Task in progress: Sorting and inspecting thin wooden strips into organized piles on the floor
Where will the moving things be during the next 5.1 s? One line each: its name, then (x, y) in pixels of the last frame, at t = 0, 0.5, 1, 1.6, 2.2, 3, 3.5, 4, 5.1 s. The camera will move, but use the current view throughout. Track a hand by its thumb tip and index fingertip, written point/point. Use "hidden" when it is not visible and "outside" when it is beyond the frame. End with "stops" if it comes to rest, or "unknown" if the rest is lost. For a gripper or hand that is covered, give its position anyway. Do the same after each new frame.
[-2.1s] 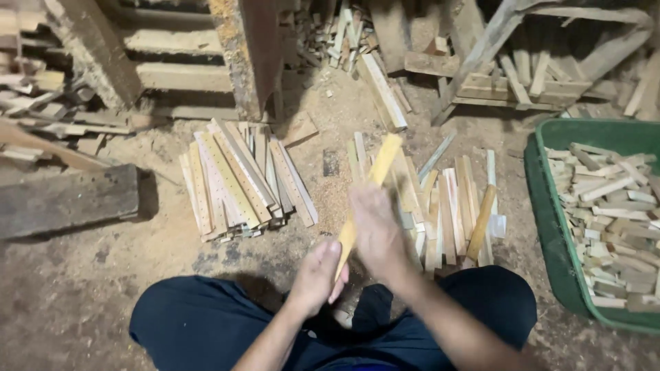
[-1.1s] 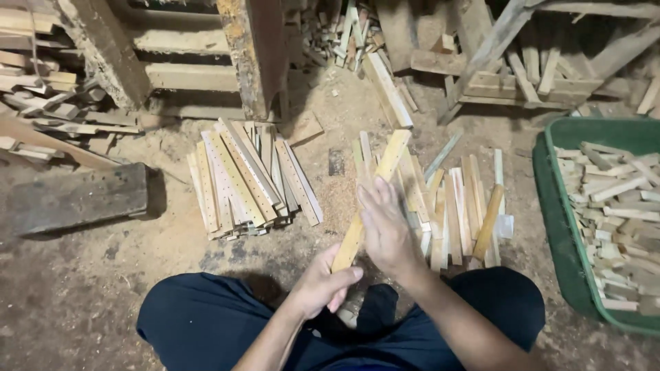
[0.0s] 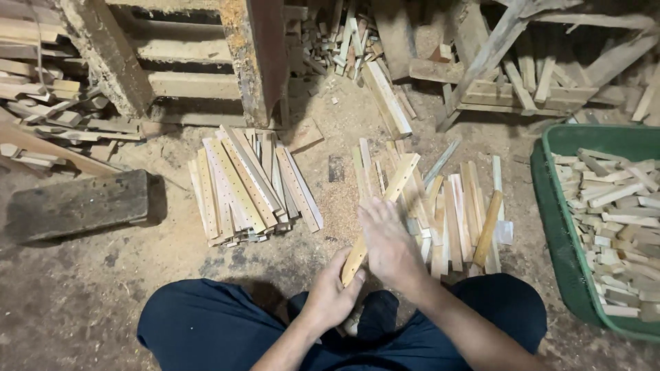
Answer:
yellow wooden strip with drilled holes: (379, 218) (380, 226) (382, 225) (373, 219) (362, 209) (358, 226) (370, 219) (380, 225) (366, 220)
left hand: (357, 276)/(359, 250) (357, 285)/(356, 253) (362, 276)/(375, 268) (341, 251)/(364, 267) (334, 246)/(350, 266) (335, 253)/(353, 259) (341, 258)/(356, 268) (349, 271)/(362, 288) (342, 243)/(356, 258)
right hand: (367, 224)/(361, 203) (397, 188)/(390, 172) (408, 174)/(401, 155) (372, 216)/(366, 195) (361, 227)/(354, 204) (364, 221)/(355, 203) (378, 204)/(369, 193) (410, 174)/(415, 147) (363, 228)/(358, 218)

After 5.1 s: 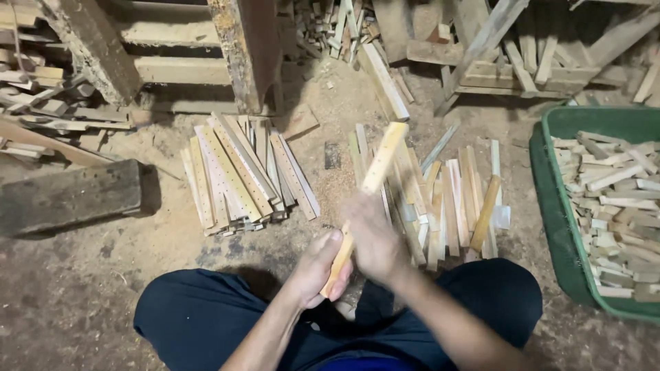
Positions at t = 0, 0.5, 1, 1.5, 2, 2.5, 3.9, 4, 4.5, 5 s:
yellow wooden strip with drilled holes: (362, 208) (335, 233) (327, 213) (357, 228) (355, 227) (354, 213) (372, 206) (372, 204) (371, 207) (377, 202)
small piece of sandpaper: hidden (392, 201) (380, 215) hidden hidden hidden hidden hidden hidden (343, 225)
left hand: (337, 232)/(352, 247) (269, 218)/(340, 214) (336, 239)/(335, 237) (346, 282)/(355, 258) (344, 282)/(354, 249) (346, 268)/(345, 244) (349, 264)/(358, 239) (343, 265)/(352, 256) (345, 263)/(347, 252) (346, 258)/(344, 252)
right hand: (359, 216)/(353, 206) (404, 188)/(396, 185) (376, 212)/(369, 200) (360, 207)/(350, 193) (362, 204)/(353, 187) (353, 221)/(343, 209) (348, 225)/(336, 211) (334, 244)/(325, 229) (352, 224)/(338, 214) (335, 242)/(325, 228)

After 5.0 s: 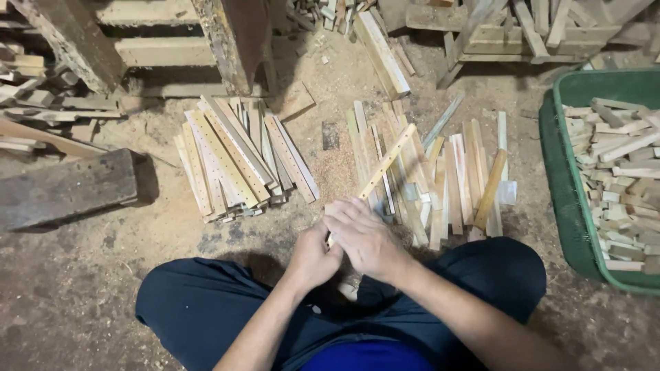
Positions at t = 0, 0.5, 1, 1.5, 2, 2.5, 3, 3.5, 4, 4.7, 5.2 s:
yellow wooden strip with drilled holes: (371, 185) (359, 181) (361, 200) (368, 199) (367, 200) (371, 185) (368, 183) (365, 194) (365, 192) (365, 187) (368, 193)
left hand: (342, 244)/(339, 239) (344, 243)/(336, 231) (345, 257)/(334, 248) (346, 260)/(334, 248) (342, 254)/(331, 243) (353, 247)/(348, 229) (340, 249)/(347, 235) (335, 246)/(342, 225) (338, 241)/(334, 222) (336, 243)/(327, 231) (343, 251)/(333, 243)
right hand: (330, 229)/(319, 215) (342, 217)/(332, 202) (376, 180)/(366, 167) (383, 165)/(378, 155) (384, 169)/(377, 160) (352, 209)/(342, 196) (343, 227)/(331, 214) (377, 179)/(364, 164) (361, 186)/(360, 177) (366, 194)/(353, 178) (387, 169)/(384, 157)

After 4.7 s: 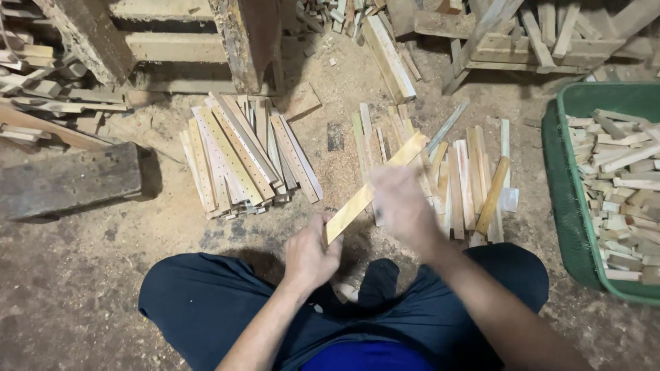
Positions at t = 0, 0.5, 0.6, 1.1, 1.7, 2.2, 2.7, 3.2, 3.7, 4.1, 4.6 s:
yellow wooden strip with drilled holes: (374, 187) (377, 193) (376, 198) (377, 197) (385, 197) (384, 179) (375, 171) (380, 194) (356, 218) (332, 147) (364, 185)
small piece of sandpaper: hidden hidden hidden hidden hidden hidden hidden hidden (420, 165) (361, 222) hidden
left hand: (344, 240)/(334, 228) (350, 248)/(340, 241) (350, 246)/(341, 242) (346, 248)/(337, 243) (334, 236)/(331, 231) (354, 236)/(349, 226) (358, 229)/(350, 213) (344, 216)/(364, 238) (298, 197)/(353, 202) (348, 213)/(342, 212) (349, 241)/(349, 238)
right hand: (376, 193)/(365, 177) (398, 170)/(396, 159) (386, 189)/(383, 180) (384, 188)/(377, 172) (373, 199)/(373, 206) (359, 207)/(347, 192) (378, 180)/(369, 165) (390, 176)/(381, 161) (424, 154)/(416, 161) (370, 203)/(363, 201) (355, 207)/(342, 196)

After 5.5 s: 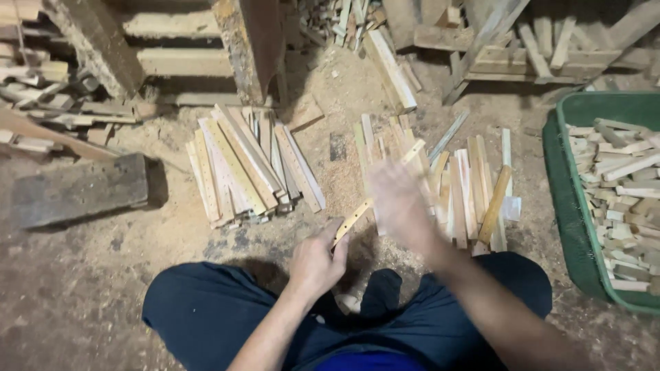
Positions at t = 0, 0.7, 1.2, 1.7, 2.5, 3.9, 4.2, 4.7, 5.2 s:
yellow wooden strip with drilled holes: (376, 194) (375, 194) (373, 208) (366, 207) (329, 198) (241, 150) stops
small piece of sandpaper: hidden hidden hidden hidden (369, 181) (387, 179) (438, 182) (429, 178) (416, 180)
left hand: (345, 241)/(343, 225) (339, 239)/(330, 226) (346, 230)/(356, 254) (344, 228)/(353, 255) (322, 231)/(330, 239) (363, 187)/(358, 181) (407, 191)/(405, 188) (427, 191)/(420, 189) (405, 176)/(403, 181)
right hand: (372, 188)/(362, 179) (390, 178)/(379, 169) (373, 207)/(364, 196) (362, 212)/(355, 200) (367, 172)/(359, 160) (386, 172)/(385, 176) (435, 174)/(432, 177) (432, 173)/(428, 176) (423, 167)/(421, 176)

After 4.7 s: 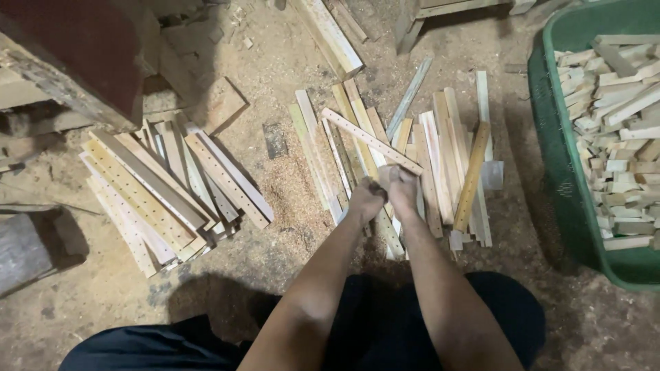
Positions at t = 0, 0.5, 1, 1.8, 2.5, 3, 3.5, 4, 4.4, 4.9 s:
pale yellow wooden strip with drilled holes: (355, 132) (348, 139) (316, 191) (292, 265) (296, 298) (300, 300) (300, 293) (302, 282) (308, 278) (308, 285)
small piece of sandpaper: (390, 176) (374, 181) (338, 198) hidden hidden hidden hidden hidden hidden hidden
left hand: (389, 193)/(381, 186) (360, 178)/(361, 180) (318, 243)/(324, 241) (275, 368)/(277, 349) outside outside outside outside outside/(255, 356) outside/(267, 358)
right hand: (392, 171)/(389, 171) (379, 168)/(381, 173) (339, 180)/(340, 185) (259, 322)/(248, 301) (284, 299)/(278, 267) (306, 259)/(297, 234) (290, 290)/(277, 266) (294, 290)/(280, 271) (290, 306)/(279, 284) (314, 268)/(309, 246)

